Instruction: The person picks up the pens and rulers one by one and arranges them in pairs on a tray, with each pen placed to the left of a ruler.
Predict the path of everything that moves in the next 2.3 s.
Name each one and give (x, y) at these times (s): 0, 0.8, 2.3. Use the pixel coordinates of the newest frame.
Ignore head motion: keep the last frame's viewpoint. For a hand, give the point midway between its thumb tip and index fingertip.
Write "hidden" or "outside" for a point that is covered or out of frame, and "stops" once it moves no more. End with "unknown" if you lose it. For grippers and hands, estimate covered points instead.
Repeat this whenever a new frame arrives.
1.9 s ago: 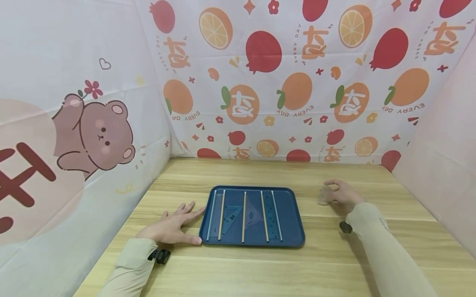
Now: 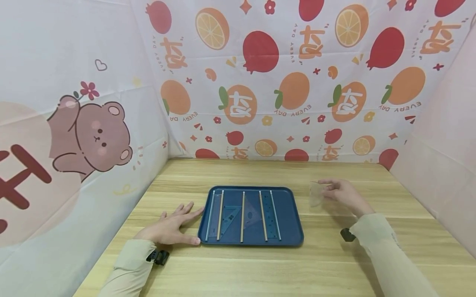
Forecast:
clear plastic protractor: (315, 195) (303, 199) hidden
right hand: (308, 188) (296, 192) unknown

